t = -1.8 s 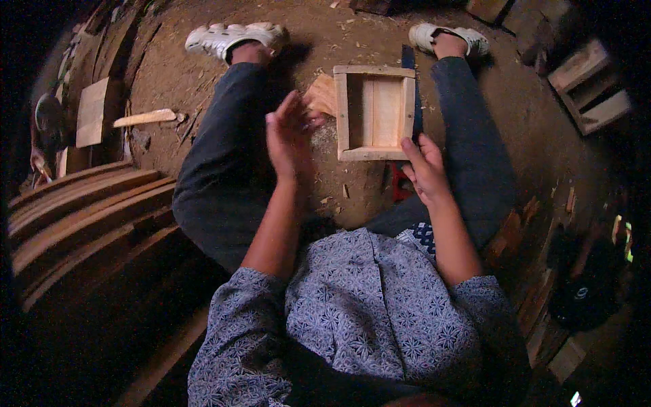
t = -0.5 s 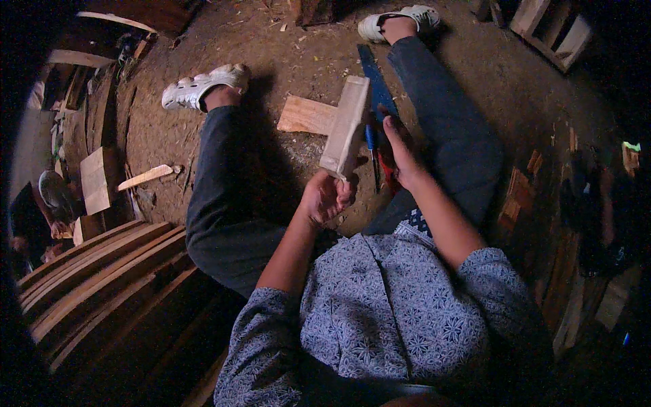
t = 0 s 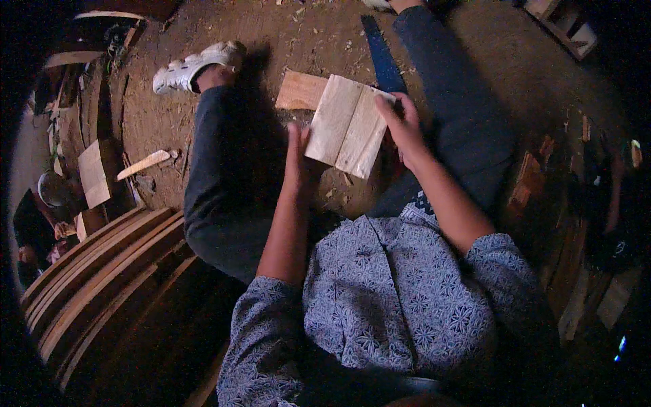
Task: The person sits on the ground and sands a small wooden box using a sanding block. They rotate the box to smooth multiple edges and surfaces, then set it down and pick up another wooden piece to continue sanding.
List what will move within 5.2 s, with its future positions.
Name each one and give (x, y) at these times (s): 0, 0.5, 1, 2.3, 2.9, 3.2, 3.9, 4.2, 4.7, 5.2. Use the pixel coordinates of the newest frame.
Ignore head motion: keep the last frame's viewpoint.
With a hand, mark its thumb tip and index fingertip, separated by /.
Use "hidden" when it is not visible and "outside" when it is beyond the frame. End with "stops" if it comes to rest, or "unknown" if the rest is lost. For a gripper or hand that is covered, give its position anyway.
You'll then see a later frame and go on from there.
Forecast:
small wooden box: (348, 125) (351, 125) (345, 127) (327, 127) (316, 100) (316, 100) (316, 100) (316, 100) (328, 86) (324, 96)
small purple-gray sanding block: hidden hidden hidden hidden hidden (381, 145) (347, 125) (325, 125) (334, 124) (345, 123)
left hand: (289, 122)/(323, 124) (318, 131)/(330, 134) (302, 121)/(323, 119) (312, 127)/(309, 124) (333, 129)/(333, 122) (361, 154)/(361, 145) (332, 165)/(329, 156) (314, 150)/(311, 141) (291, 104)/(289, 87) (288, 116)/(290, 96)
right hand: (381, 99)/(385, 98) (388, 91)/(382, 82) (371, 106)/(371, 113) (368, 121)/(368, 114) (387, 88)/(383, 85) (350, 114)/(356, 123) (331, 89)/(343, 87) (318, 90)/(332, 88) (314, 90)/(322, 87) (318, 103)/(324, 95)

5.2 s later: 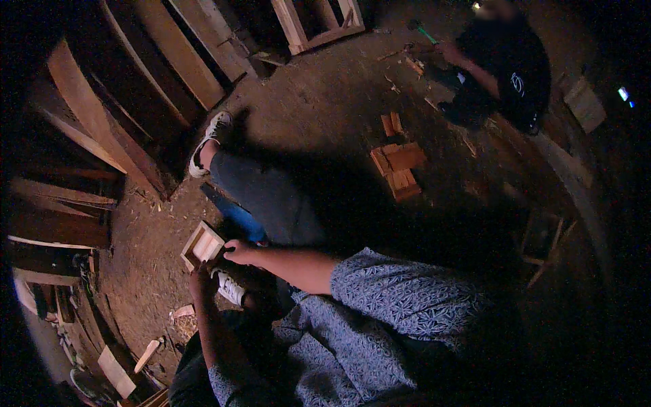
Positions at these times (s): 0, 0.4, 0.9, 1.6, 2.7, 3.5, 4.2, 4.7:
small wooden box: (203, 247) (199, 241) (194, 236) (166, 286) (157, 274) (139, 263) (194, 248) (197, 253)
small purple-gray sanding block: (246, 252) (246, 247) (243, 226) (208, 229) (183, 235) (187, 245) (195, 211) (225, 215)
left hand: (215, 271)/(207, 256) (218, 258)/(210, 247) (206, 254)/(201, 251) (185, 276)/(194, 269) (179, 280)/(194, 278) (174, 258)/(191, 263) (183, 268)/(193, 258) (190, 263)/(199, 255)
right hand: (223, 250)/(226, 241) (224, 234)/(224, 223) (240, 233)/(231, 212) (211, 236)/(203, 228) (194, 243)/(178, 237) (205, 241)/(183, 239) (201, 214)/(200, 210) (223, 222)/(220, 208)

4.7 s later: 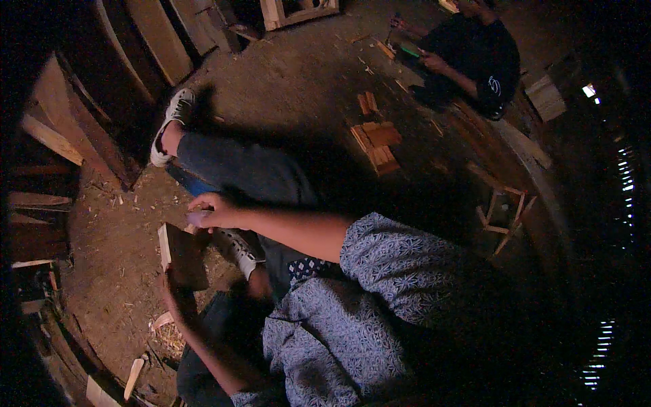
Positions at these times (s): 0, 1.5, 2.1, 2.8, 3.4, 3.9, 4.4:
small wooden box: (183, 257) (106, 294) (135, 257) (141, 264) (147, 259) (163, 263) (157, 246)
small purple-gray sanding block: (197, 217) (127, 222) (133, 215) (139, 233) (137, 232) hidden hidden
left hand: (167, 272)/(173, 262) (103, 319)/(101, 304) (136, 269)/(136, 265) (129, 283)/(141, 270) (136, 274)/(156, 258) (153, 271)/(173, 261) (149, 268)/(138, 260)
right hand: (197, 223)/(190, 210) (130, 221)/(130, 225) (136, 227)/(137, 217) (141, 242)/(148, 239) (138, 237)/(141, 234) (165, 254)/(159, 244) (160, 219)/(161, 216)

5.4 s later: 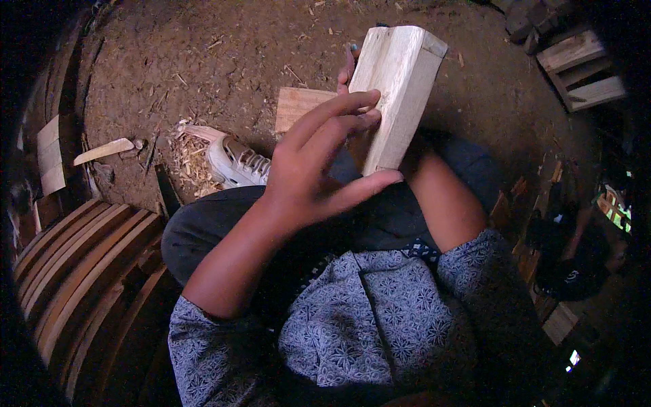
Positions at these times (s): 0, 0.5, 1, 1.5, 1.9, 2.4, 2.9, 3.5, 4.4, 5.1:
small wooden box: (395, 97) (399, 102) (395, 105) (320, 91) (318, 101) (302, 84) (292, 81) (293, 83) (302, 64) (308, 62)
small purple-gray sanding block: hidden hidden hidden hidden hidden hidden (363, 37) (363, 36) (369, 31) (336, 41)
left hand: (389, 177)/(369, 123) (390, 199)/(405, 133) (368, 141)/(344, 76) (278, 66)/(281, 73) (277, 82)/(276, 89) (282, 91)/(267, 87) (275, 96)/(257, 85) (318, 119)/(315, 84) (281, 49)/(272, 64) (314, 80)/(287, 64)
right hand: (393, 61)/(351, 58) (403, 69)/(352, 66) (403, 84)/(350, 78) (337, 73)/(349, 66) (349, 69)/(360, 64) (343, 69)/(355, 65) (355, 49)/(349, 38) (354, 40)/(350, 29) (362, 38)/(360, 26) (348, 61)/(332, 35)

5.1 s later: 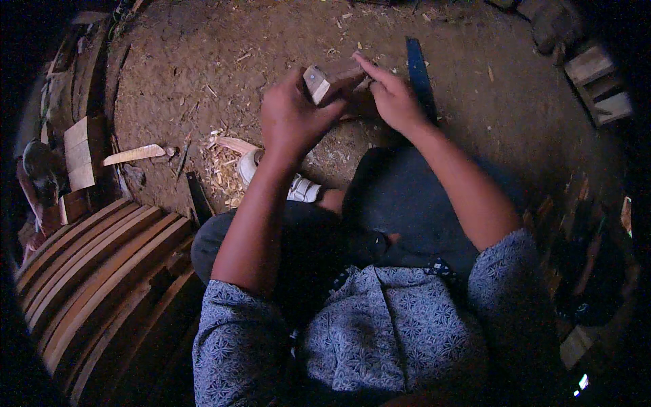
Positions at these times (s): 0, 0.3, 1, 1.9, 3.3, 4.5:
small wooden box: (334, 83) (322, 82) (332, 80) (335, 106) (336, 110) (329, 107)
left hand: (340, 103)/(313, 85) (332, 96)/(303, 82) (335, 93)/(310, 74) (321, 73)/(316, 88) (310, 78)/(335, 84) (278, 77)/(309, 79)
right hand: (373, 82)/(356, 55) (362, 87)/(339, 58) (376, 76)/(354, 55) (367, 68)/(359, 48) (335, 89)/(327, 67) (370, 67)/(372, 67)

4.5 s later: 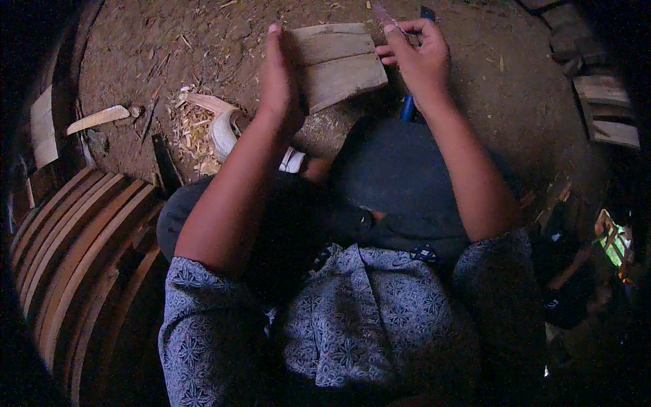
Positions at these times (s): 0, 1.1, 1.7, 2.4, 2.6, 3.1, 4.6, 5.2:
small wooden box: (332, 65) (339, 66) (374, 55) (377, 63) (380, 67) (371, 71) (401, 100) (399, 81)
small purple-gray sanding block: (386, 19) (373, 11) (394, 20) (393, 13) (394, 15) (382, 34) (430, 38) (430, 33)
left hand: (274, 22)/(310, 30) (324, 17)/(327, 40) (376, 90)/(356, 60) (392, 110)/(380, 75) (391, 113)/(377, 80) (385, 97)/(362, 75) (409, 88)/(406, 64) (417, 107)/(397, 53)
right hand: (389, 29)/(390, 29) (388, 22)/(378, 9) (400, 31)/(386, 10) (398, 23)/(388, 6) (399, 22)/(387, 11) (367, 78)/(365, 29) (431, 37)/(399, 29) (438, 35)/(417, 32)

